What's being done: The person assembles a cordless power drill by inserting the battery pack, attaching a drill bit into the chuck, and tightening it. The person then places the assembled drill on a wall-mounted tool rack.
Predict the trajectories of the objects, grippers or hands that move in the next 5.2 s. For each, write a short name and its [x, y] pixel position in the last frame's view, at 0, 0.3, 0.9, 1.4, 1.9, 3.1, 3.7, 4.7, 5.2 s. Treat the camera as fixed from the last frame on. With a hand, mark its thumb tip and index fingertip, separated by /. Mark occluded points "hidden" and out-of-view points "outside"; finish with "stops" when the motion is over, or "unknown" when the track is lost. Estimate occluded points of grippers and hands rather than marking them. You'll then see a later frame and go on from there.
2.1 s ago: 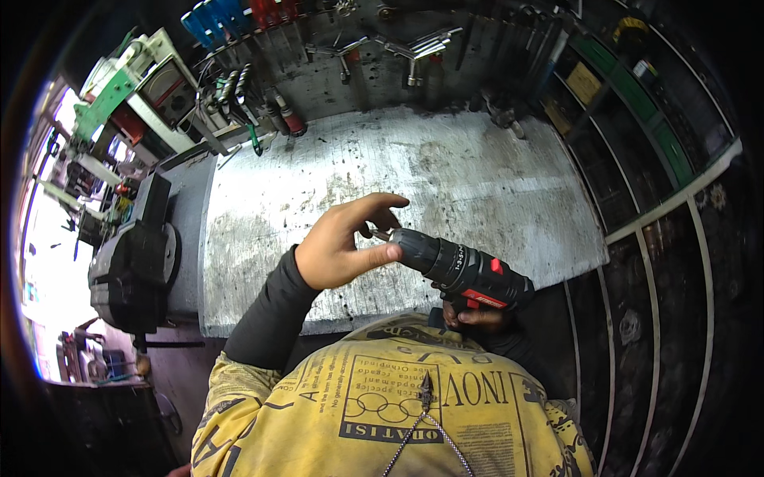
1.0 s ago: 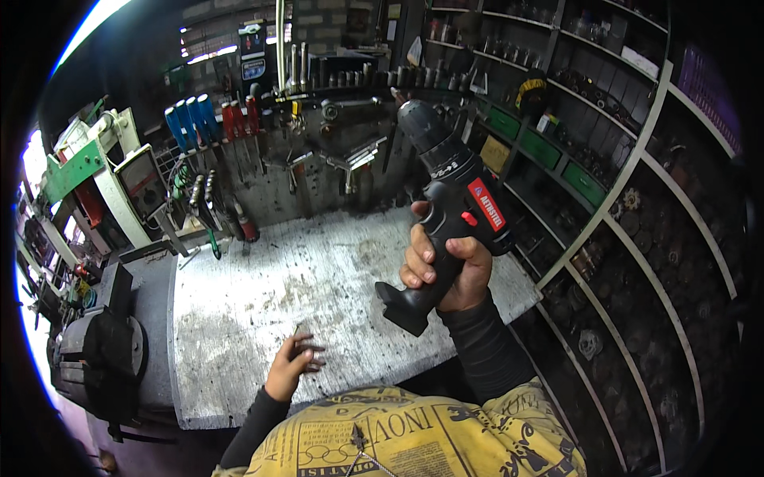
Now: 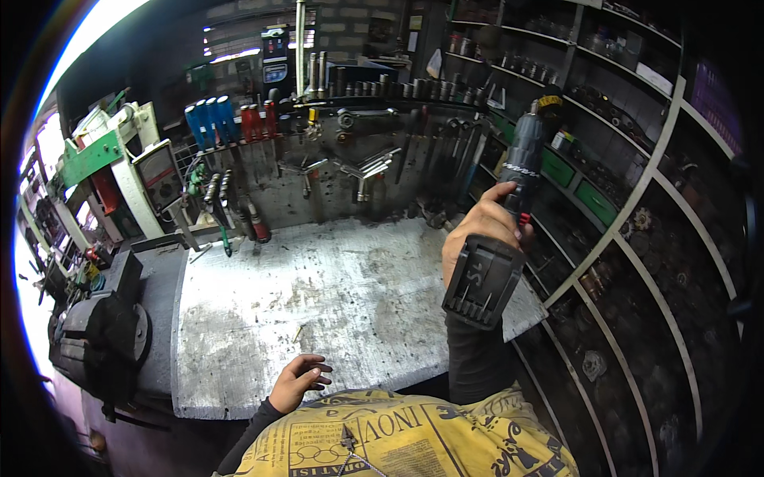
black cordless drill with red label: [513, 203] [511, 217] [497, 224] [497, 236] [490, 236] [315, 268] [317, 274] [308, 271] [313, 276]
left hand: [316, 370]/[320, 359] [317, 371]/[322, 362] [327, 354]/[324, 327] [425, 353]/[430, 287] [387, 354]/[384, 301] [257, 398]/[240, 390] [257, 399]/[242, 391] [278, 372]/[268, 353] [316, 282]/[311, 267]
right hand: [532, 226]/[515, 179] [527, 234]/[506, 195] [517, 239]/[491, 195] [512, 246]/[488, 202] [503, 250]/[480, 205] [336, 271]/[323, 254] [336, 278]/[324, 256] [390, 369]/[384, 354] [417, 420]/[424, 403]

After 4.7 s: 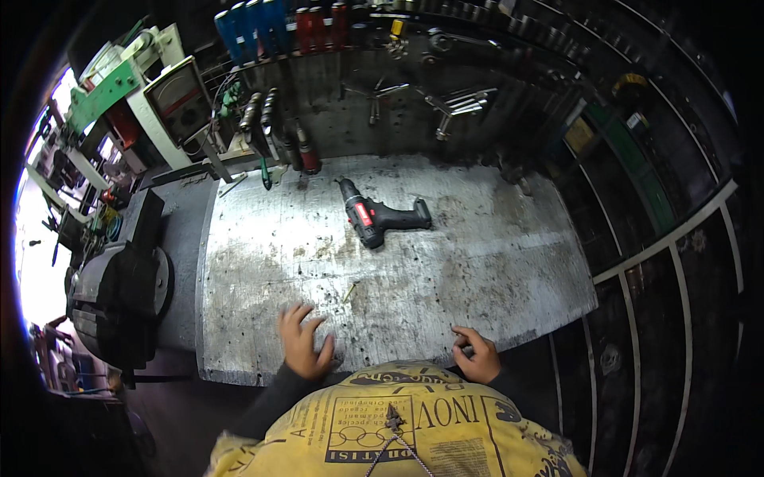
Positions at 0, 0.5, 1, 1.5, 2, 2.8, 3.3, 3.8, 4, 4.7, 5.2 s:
black cordless drill with red label: [372, 217] [369, 216] [456, 368] outside outside hidden hidden hidden hidden hidden hidden
left hand: [324, 336]/[316, 316] [372, 222]/[367, 204] unknown
right hand: [452, 343]/[449, 326] [462, 396]/[473, 379] [518, 463]/[527, 456] outside outside unknown

